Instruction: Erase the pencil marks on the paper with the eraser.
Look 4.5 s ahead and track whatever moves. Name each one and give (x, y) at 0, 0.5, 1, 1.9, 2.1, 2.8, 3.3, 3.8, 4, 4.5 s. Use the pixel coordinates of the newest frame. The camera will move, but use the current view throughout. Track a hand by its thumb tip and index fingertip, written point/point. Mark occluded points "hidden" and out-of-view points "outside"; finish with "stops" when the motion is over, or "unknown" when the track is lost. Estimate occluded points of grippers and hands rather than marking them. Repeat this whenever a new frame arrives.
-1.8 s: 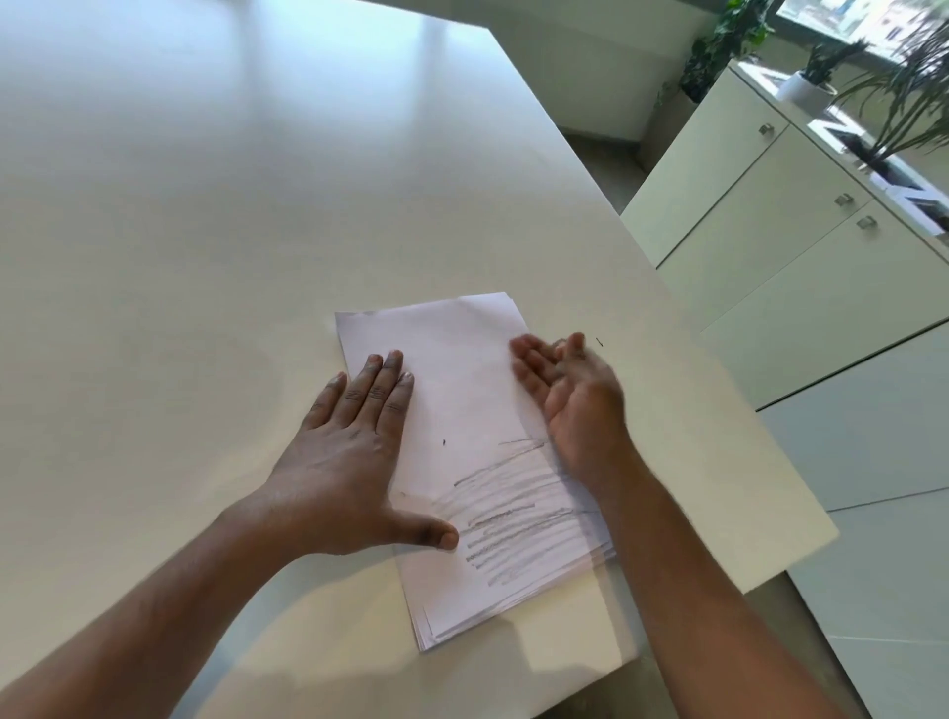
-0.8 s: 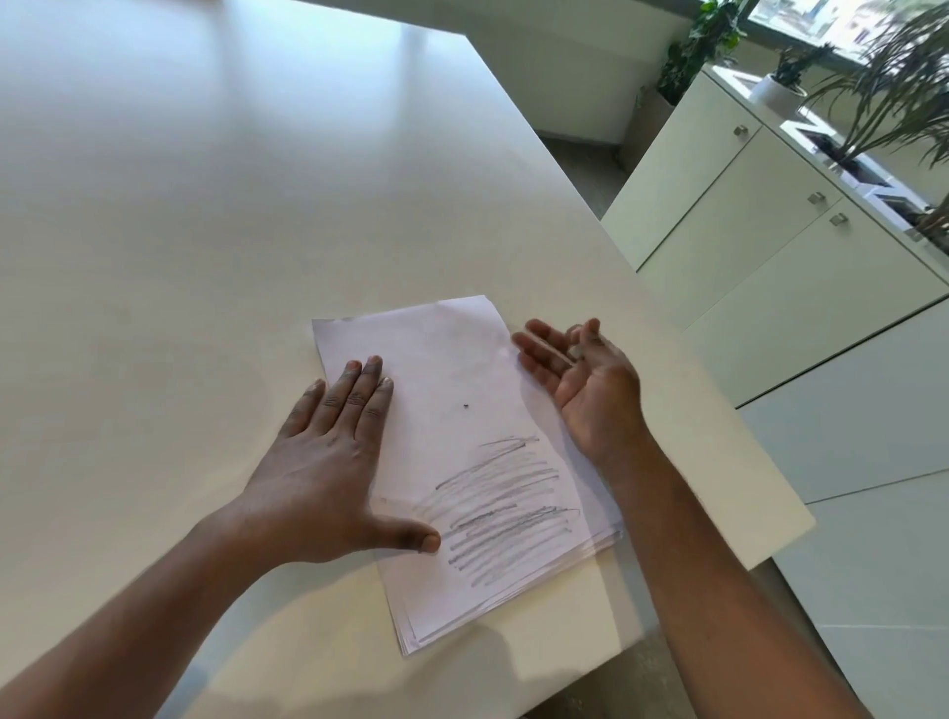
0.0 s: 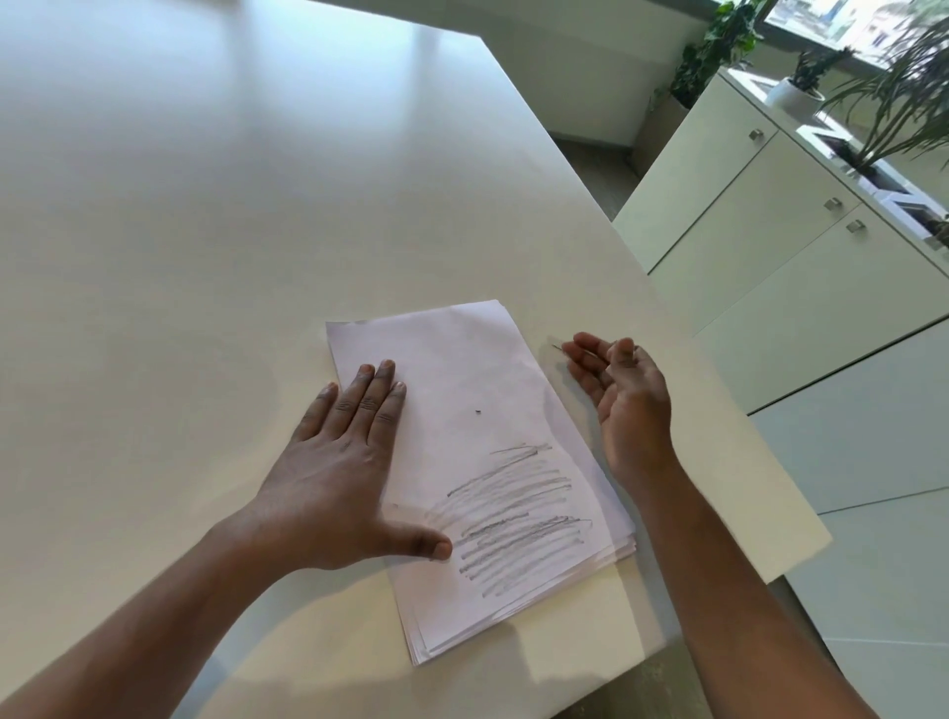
small white eraser: (624, 351) (479, 392) (524, 362) (577, 361) (565, 409) (477, 419) (427, 452) (498, 345) (418, 419) (428, 418)
right hand: (614, 344)/(592, 352) (485, 379)/(471, 406) (510, 356)/(492, 363) (570, 351)/(555, 360) (542, 401)/(536, 405) (450, 424)/(451, 394) (421, 455)/(425, 420) (502, 345)/(509, 339) (407, 421)/(417, 409) (419, 423)/(425, 414)

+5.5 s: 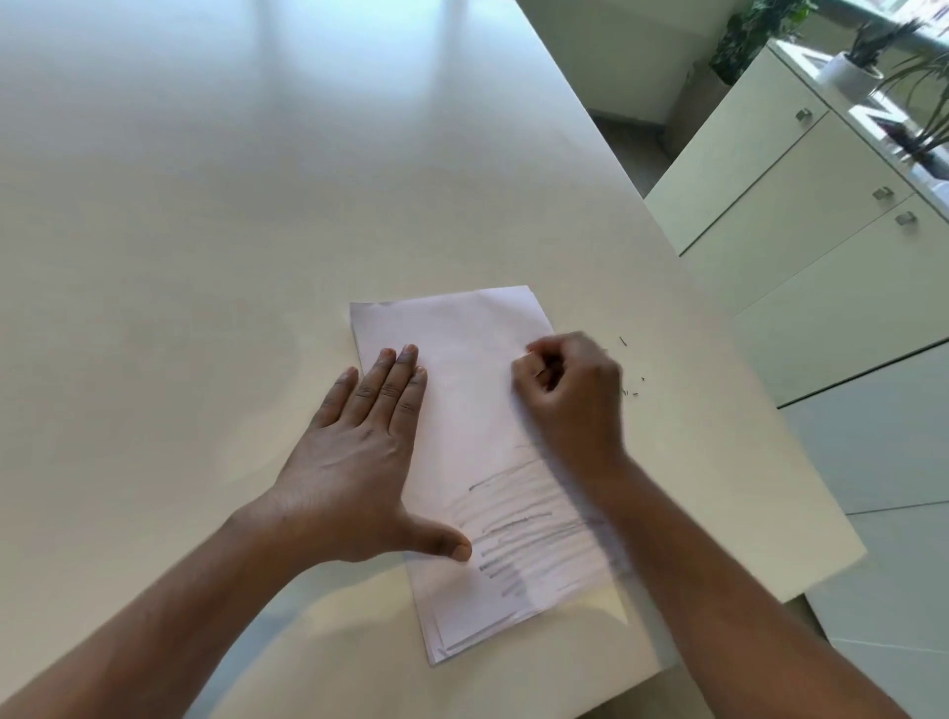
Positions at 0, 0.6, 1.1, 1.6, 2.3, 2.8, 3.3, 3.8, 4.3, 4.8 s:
small white eraser: (531, 363) (526, 352) (462, 416) (452, 389) (502, 318) (446, 353) (505, 324) (551, 329) (631, 399) (605, 447)
left hand: (478, 547)/(416, 358) (481, 549)/(417, 358) (480, 547)/(417, 357) (479, 546)/(416, 357) (475, 552)/(417, 357) (475, 551)/(417, 356) (476, 550)/(415, 359) (478, 547)/(418, 357) (478, 547)/(416, 356) (482, 565)/(451, 402)
right hand: (530, 365)/(532, 357) (528, 356)/(535, 354) (469, 420)/(473, 418) (442, 389)/(452, 376) (503, 325)/(510, 323) (439, 354)/(449, 350) (507, 323)/(497, 319) (547, 333)/(542, 326) (630, 399)/(623, 393) (605, 452)/(603, 441)

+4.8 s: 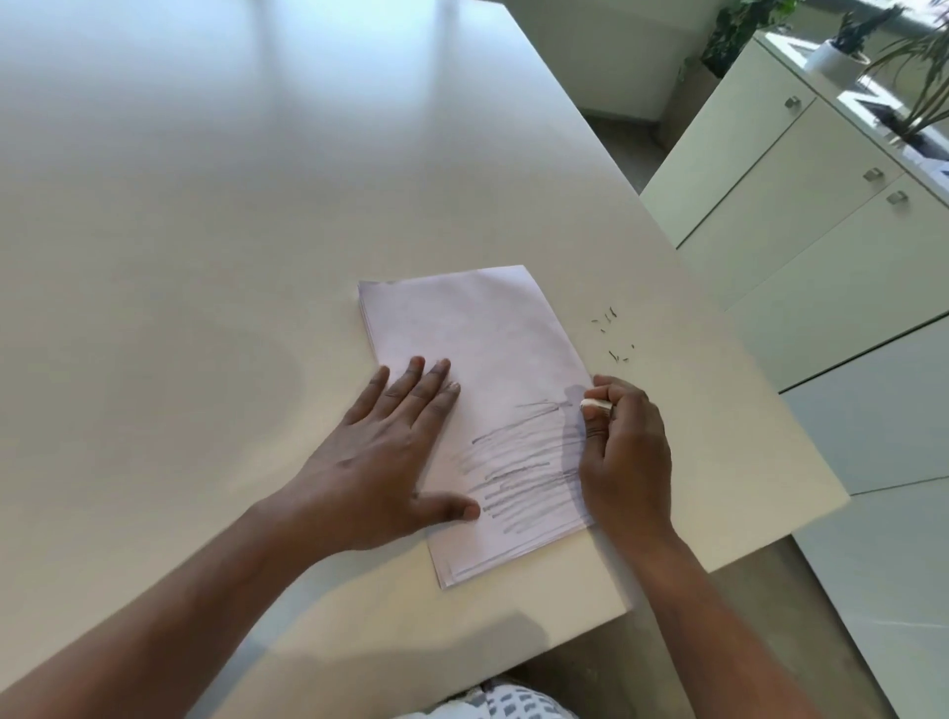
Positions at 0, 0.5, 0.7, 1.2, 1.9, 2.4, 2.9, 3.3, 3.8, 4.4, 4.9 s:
small white eraser: (596, 405) (601, 416) (545, 482) (494, 505) (489, 488) (500, 482) (541, 454) (470, 502) (527, 430) (504, 445) (534, 401)
left hand: (484, 500)/(452, 365) (493, 549)/(447, 370) (492, 553)/(451, 372) (495, 550)/(449, 374) (496, 542)/(446, 372) (498, 544)/(447, 372) (497, 549)/(445, 372) (499, 534)/(447, 373) (499, 549)/(448, 374) stops
right hand: (596, 408)/(595, 400) (597, 418)/(599, 403) (537, 487)/(558, 452) (487, 509)/(492, 495) (483, 495)/(486, 481) (492, 485)/(500, 476) (530, 457)/(541, 449) (470, 502)/(473, 490) (522, 431)/(528, 428) (498, 445)/(503, 440) (528, 401)/(532, 396)

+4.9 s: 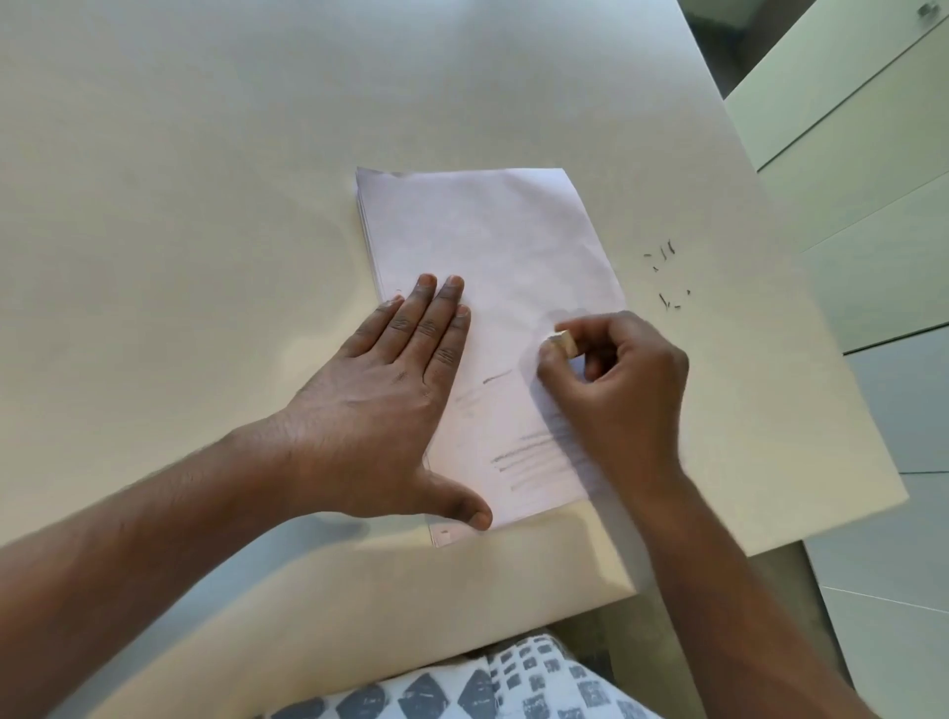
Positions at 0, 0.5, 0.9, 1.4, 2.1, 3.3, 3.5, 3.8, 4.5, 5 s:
small white eraser: (564, 344) (499, 404) (541, 344) (492, 391) (501, 351) (514, 352) (467, 428) (466, 434) (600, 329) (561, 351)
left hand: (499, 513)/(460, 298) (496, 512)/(459, 298) (497, 514)/(461, 298) (498, 511)/(460, 298) (496, 512)/(463, 298) (497, 515)/(461, 297) (494, 514)/(460, 298) (494, 511)/(459, 298) (505, 498)/(469, 285) (549, 363)/(536, 281)
right hand: (556, 343)/(562, 337) (493, 408)/(500, 399) (536, 344)/(545, 340) (484, 394)/(494, 384) (493, 350)/(506, 344) (507, 348)/(519, 339) (461, 432)/(469, 421) (460, 438)/(465, 428) (591, 335)/(601, 332) (569, 365)/(544, 328)

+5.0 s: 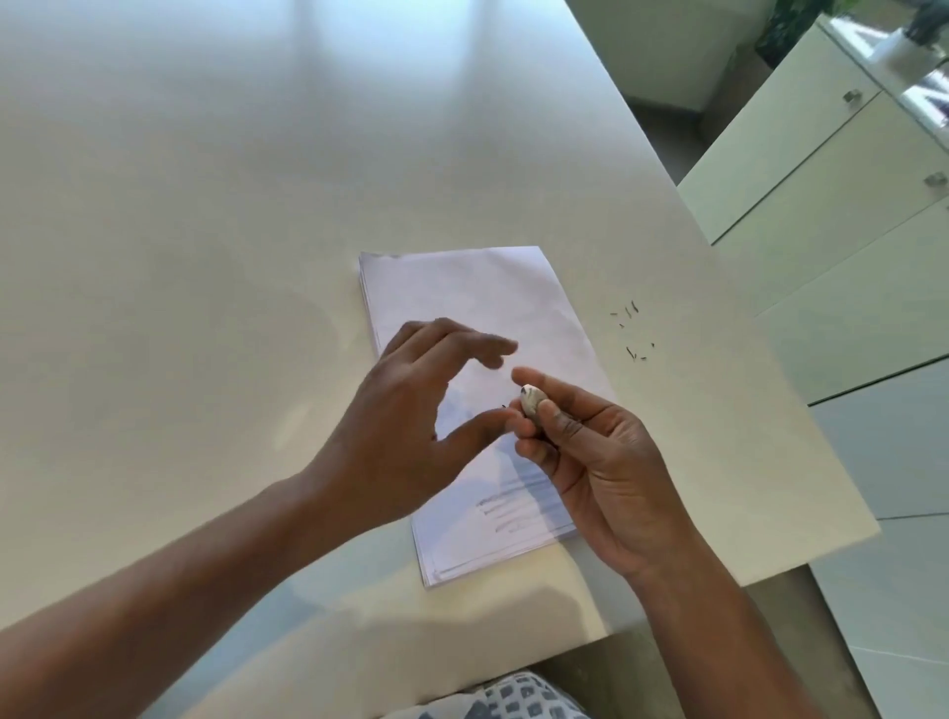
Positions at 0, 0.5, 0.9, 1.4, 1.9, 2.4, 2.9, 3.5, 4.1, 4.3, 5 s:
small white eraser: (534, 400) (535, 419) (557, 424) (532, 422) (617, 346) (528, 390) (564, 360) (506, 405) (443, 432) (421, 321) (598, 316)
stack of white paper with pencil marks: (495, 403) (495, 403) (495, 403) (495, 403) (495, 403) (495, 403) (495, 403) (495, 403) (495, 403) (504, 395) (507, 384)
left hand: (520, 410)/(507, 341) (540, 426)/(509, 419) (520, 397)/(525, 415) (441, 503)/(416, 340) (447, 500)/(410, 335) (447, 501)/(410, 332) (445, 505)/(410, 330) (445, 466)/(399, 290) (433, 474)/(390, 294) (433, 475)/(392, 295) (436, 468)/(398, 289)
right hand: (541, 412)/(519, 381) (538, 435)/(506, 408) (566, 427)/(522, 409) (529, 420)/(501, 410) (603, 346)/(595, 336) (524, 392)/(512, 383) (555, 367)/(548, 361) (497, 407)/(490, 396) (437, 437)/(441, 422) (416, 324)/(420, 312) (594, 324)/(592, 317)

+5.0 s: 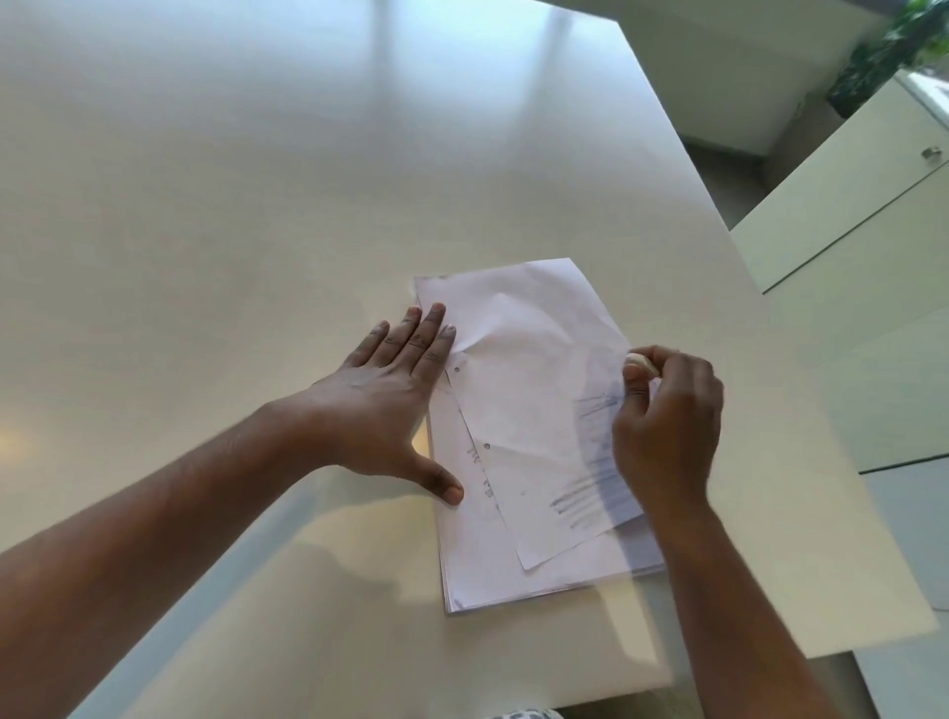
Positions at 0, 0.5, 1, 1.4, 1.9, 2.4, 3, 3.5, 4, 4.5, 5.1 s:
small white eraser: (642, 363) (638, 414) (647, 448) (634, 443) (624, 445) (604, 446) (556, 462) (596, 366) (610, 373) hidden hidden
stack of white paper with pencil marks: (543, 418) (540, 425) (543, 446) (538, 447) (534, 444) (535, 443) (535, 443) (535, 443) (535, 443) (535, 443) (545, 446)
left hand: (469, 497)/(450, 319) (467, 493)/(450, 320) (479, 505)/(471, 351) (447, 507)/(415, 339) (449, 476)/(423, 329) (448, 467)/(424, 321) (480, 519)/(456, 341) (476, 525)/(455, 338) (482, 506)/(458, 333) (396, 309)/(406, 267) (413, 305)/(432, 290)
right hand: (638, 371)/(636, 363) (635, 425)/(638, 419) (645, 455)/(645, 447) (634, 446)/(629, 441) (619, 454)/(622, 447) (604, 448)/(598, 436) (548, 461)/(545, 449) (581, 369)/(576, 354) (611, 379)/(602, 370) (665, 537)/(689, 487) (637, 583)/(663, 499)

